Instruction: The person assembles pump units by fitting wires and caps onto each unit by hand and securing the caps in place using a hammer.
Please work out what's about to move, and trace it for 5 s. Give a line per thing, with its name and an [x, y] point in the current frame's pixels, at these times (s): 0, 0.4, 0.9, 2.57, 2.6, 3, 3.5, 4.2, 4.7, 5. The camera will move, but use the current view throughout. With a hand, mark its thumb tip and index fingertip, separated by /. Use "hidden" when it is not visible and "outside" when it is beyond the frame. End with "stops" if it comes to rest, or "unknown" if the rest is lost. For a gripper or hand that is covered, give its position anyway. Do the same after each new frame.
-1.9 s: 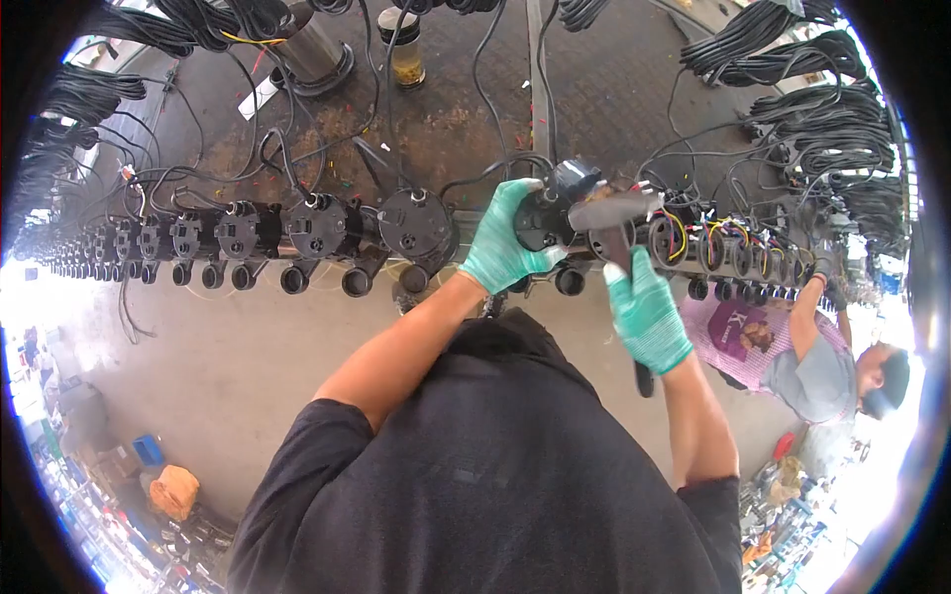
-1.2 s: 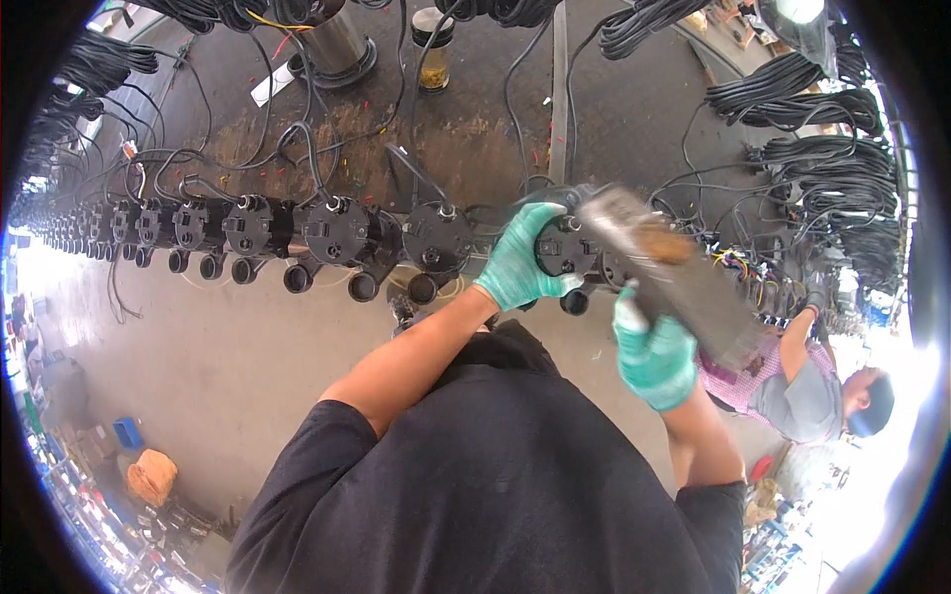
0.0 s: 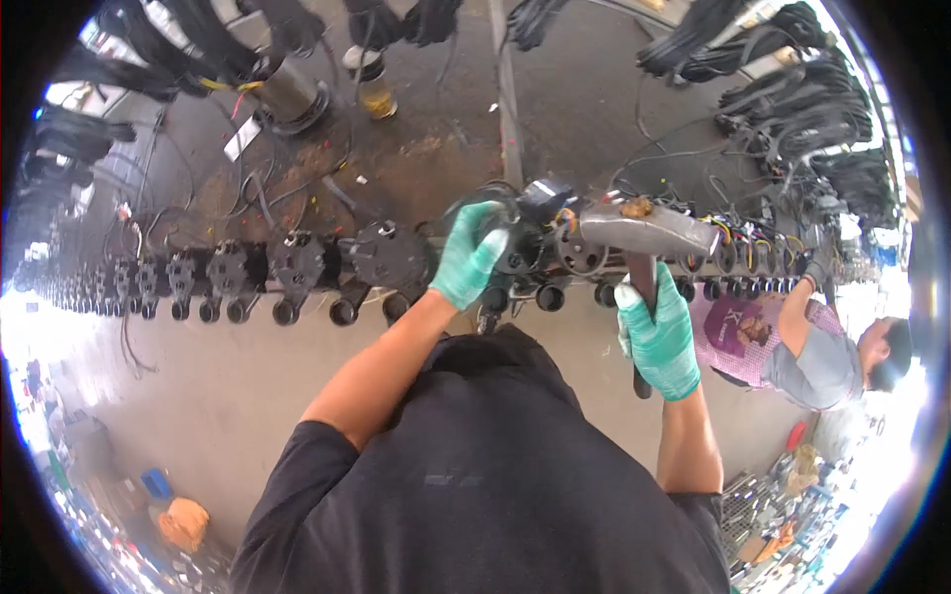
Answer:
hammer with dark handle: [642, 270] [701, 282] [716, 272] hidden hidden hidden [728, 288] stops
capped pump unit: [513, 251] [494, 240] [447, 201] [509, 288] stops
black pump cap with cord: [545, 199] [545, 199] [545, 199] [562, 140] [567, 140] [567, 181] [537, 189] [549, 197] [541, 196] [546, 206]
left hand: [504, 231]/[500, 208] [502, 193]/[481, 199] [435, 118]/[408, 130] [536, 211]/[515, 206] [536, 214]/[513, 207] [536, 209]/[528, 189] [524, 142]/[546, 153] [529, 152]/[542, 163] [519, 152]/[534, 159] [537, 162]/[543, 168]
right hand: [618, 289]/[626, 283] [693, 293]/[708, 289] [708, 279]/[721, 273] [584, 131]/[572, 109] [589, 133]/[579, 109] [582, 183]/[590, 141] [610, 232]/[620, 182] [573, 232]/[590, 200] [556, 232]/[571, 201] [554, 223]/[554, 204]

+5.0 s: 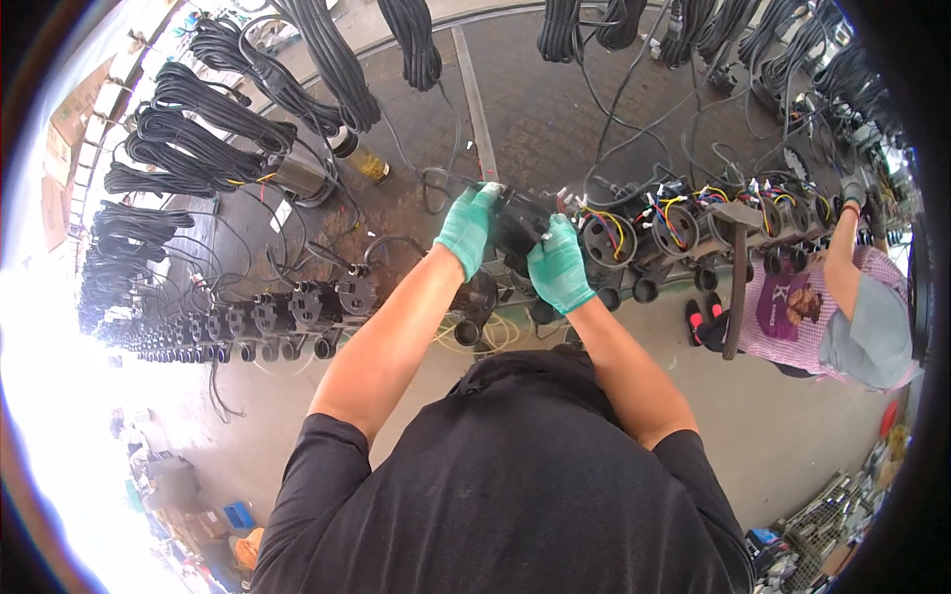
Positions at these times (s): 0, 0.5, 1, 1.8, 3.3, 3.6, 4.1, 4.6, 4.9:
hammer with dark handle: [739, 267] [739, 267] [739, 267] [739, 267] [743, 265] [744, 260] [641, 291] [637, 296] [629, 292]
cylindrical pump body: [525, 269] [525, 269] [525, 269] [525, 269] [568, 249] [562, 254] [502, 278] [490, 287] [489, 287]
black pump cap with cord: [519, 223] [531, 236] [540, 245] [532, 246] [522, 244] [520, 243] [545, 232] stops
left hand: [494, 184]/[503, 187] [521, 204]/[520, 201] [545, 223]/[536, 212] [545, 226]/[528, 225] [537, 229]/[530, 226] [539, 228]/[535, 226] [555, 220]/[543, 224] stops
right hand: [531, 237]/[525, 219] [550, 274]/[552, 234] [572, 242]/[573, 218] [545, 252]/[550, 224] [737, 263]/[760, 247] [732, 272]/[744, 261] [623, 302]/[629, 297] [620, 299]/[626, 306] [613, 300]/[618, 308]

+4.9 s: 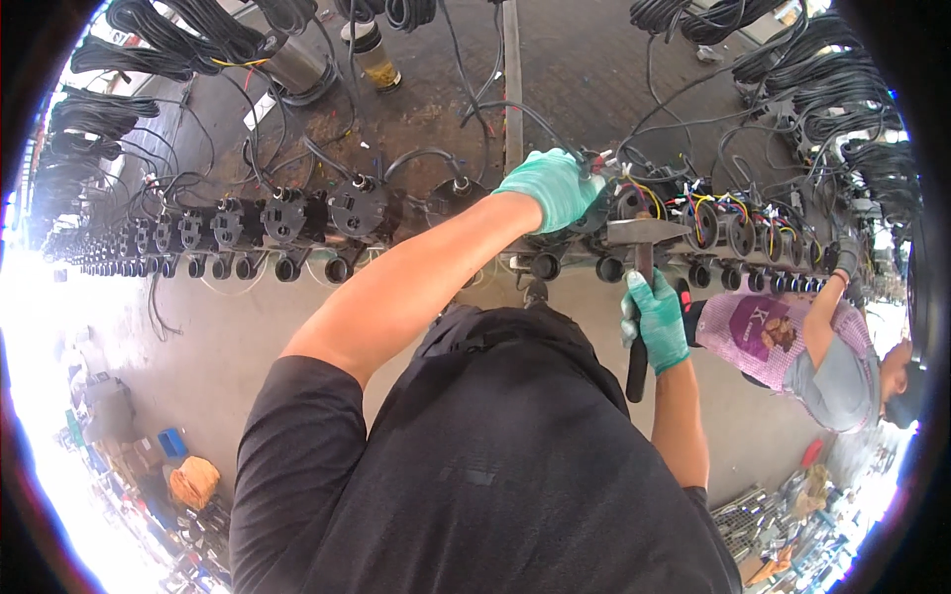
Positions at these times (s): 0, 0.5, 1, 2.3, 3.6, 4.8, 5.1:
hammer with dark handle: [643, 270] [673, 240] [660, 233] [615, 215] [684, 251] [743, 285] [764, 267]
cylindrical pump body: [553, 238] [555, 238] [557, 237] [587, 228] [585, 221] [535, 203] [561, 227]
black pump cap with cord: [581, 190] [583, 191] [581, 191] [572, 207] [582, 206] [516, 149] [540, 196]
left hand: [600, 179]/[574, 181] [601, 179]/[576, 182] [597, 181]/[574, 181] [602, 242]/[577, 177] [568, 194]/[562, 169] [531, 117]/[523, 133] [558, 174]/[561, 179]
right hand: [629, 274]/[629, 283] [656, 252]/[670, 245] [647, 255]/[667, 234] [612, 239]/[637, 217] [658, 268]/[672, 246] [730, 293]/[742, 284] [755, 268]/[769, 261]

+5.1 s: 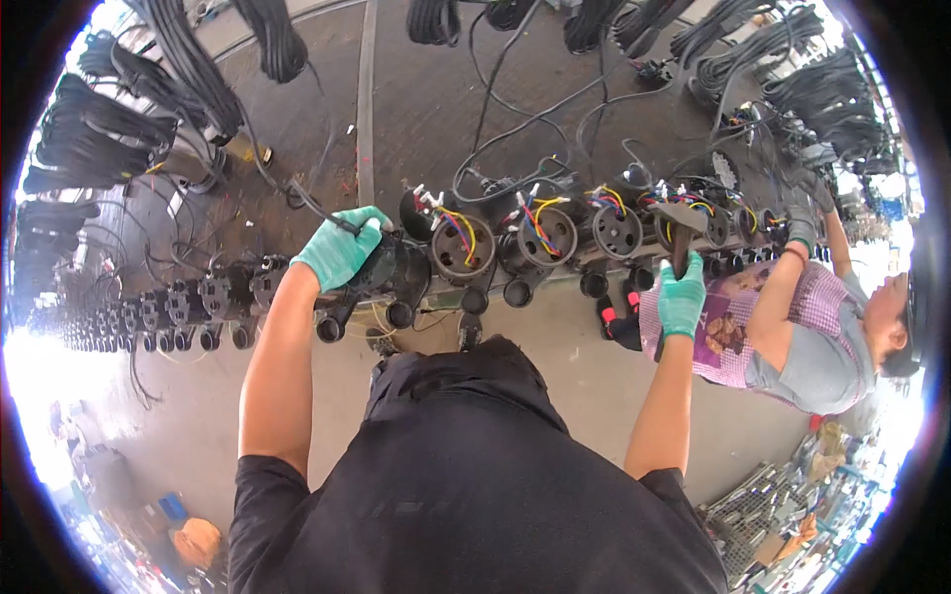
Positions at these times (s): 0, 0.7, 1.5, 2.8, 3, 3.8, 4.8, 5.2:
cylindrical pump body: [398, 273] [382, 284] [352, 268] stops
black pump cap with cord: [418, 212] [412, 218] [466, 190] [455, 217] stops
left hand: [379, 223]/[391, 226] [383, 228]/[388, 230] [399, 167]/[412, 161] [436, 158]/[437, 163] [445, 163]/[441, 165] [435, 167]/[421, 166] stops
right hand: [668, 261]/[688, 249] [427, 197]/[437, 177] [495, 175]/[495, 149] [456, 244]/[460, 210] [489, 218]/[476, 196] [464, 265]/[486, 220] [475, 240]/[484, 205] [459, 256]/[479, 208]

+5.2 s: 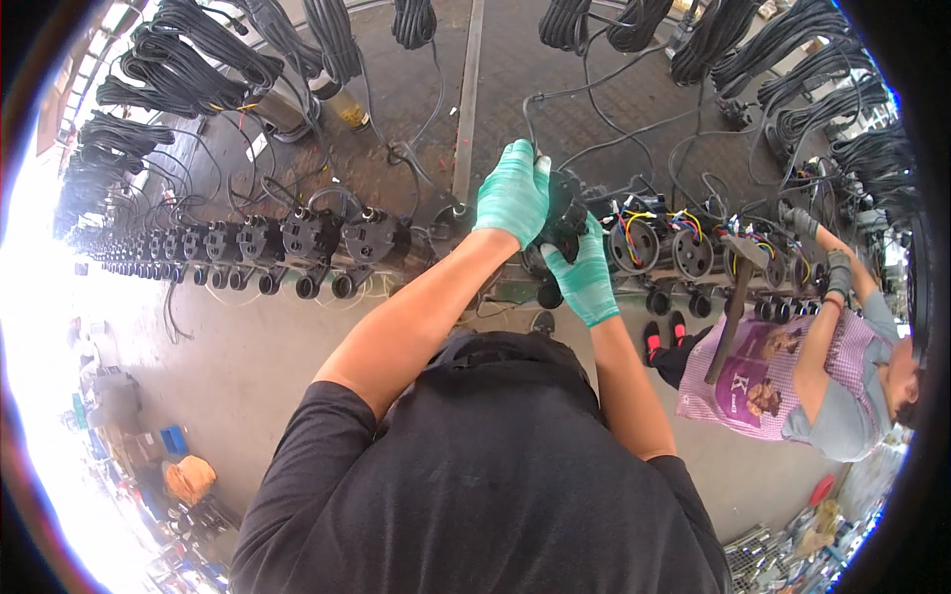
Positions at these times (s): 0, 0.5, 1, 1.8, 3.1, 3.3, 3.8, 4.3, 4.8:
cylindrical pump body: [544, 263] [544, 263] [544, 263] [544, 263] [544, 263] [544, 263] [544, 263] [544, 263] [566, 251]
left hand: [545, 160]/[534, 161] [548, 167]/[534, 163] [550, 168]/[536, 161] [547, 163]/[533, 160] [588, 198]/[562, 203] [586, 198]/[560, 204] [579, 198]/[563, 211] [571, 202]/[557, 215] [570, 206]/[555, 218]
right hand: [545, 249]/[572, 208] [565, 252]/[582, 219] [573, 246]/[575, 224] [569, 251]/[571, 234] [578, 230]/[577, 208] [577, 229]/[574, 211] [572, 238]/[570, 209] [566, 243]/[567, 211] [634, 214]/[623, 199]

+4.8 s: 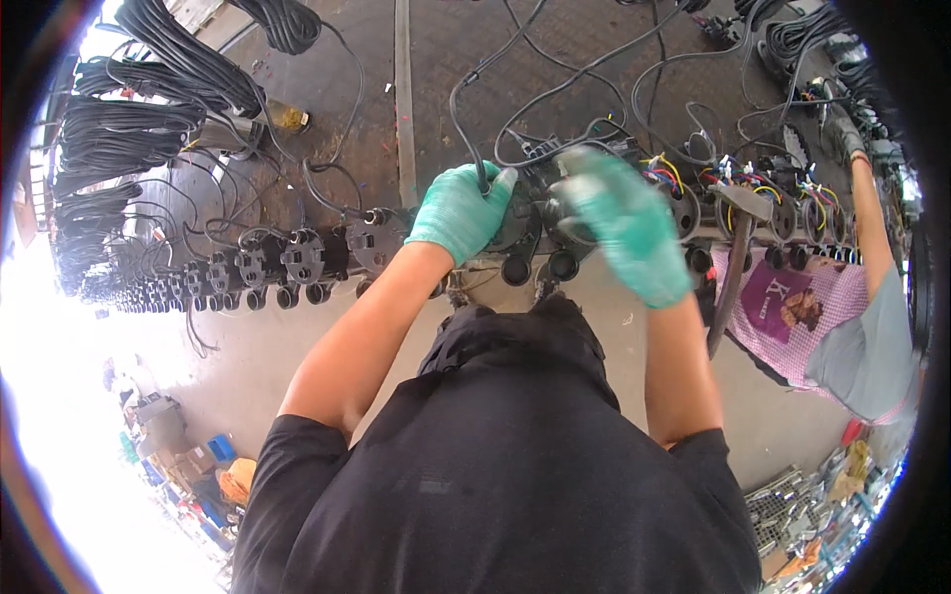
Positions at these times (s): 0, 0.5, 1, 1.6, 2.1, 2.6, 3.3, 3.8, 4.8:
hammer with dark handle: [736, 255] [739, 255] [674, 283] [578, 285] [580, 284] [582, 284] [590, 295] [596, 309] [586, 237]
black pump cap with cord: [492, 200] [490, 203] [514, 188] [531, 186] [528, 188] [528, 189] [525, 187] [491, 203] [515, 198]
left hand: [512, 175]/[502, 189] [506, 176]/[496, 187] [530, 169]/[514, 180] [540, 161]/[521, 178] [537, 162]/[517, 178] [536, 163]/[515, 178] [540, 165]/[519, 179] [505, 184]/[501, 181] [528, 175]/[513, 181]
right hand: [579, 180]/[570, 160] [718, 265]/[736, 255] [661, 298]/[670, 274] [593, 303]/[591, 270] [597, 302]/[593, 269] [598, 303]/[590, 272] [592, 312]/[593, 286] [591, 328]/[597, 306] [572, 254]/[599, 218]

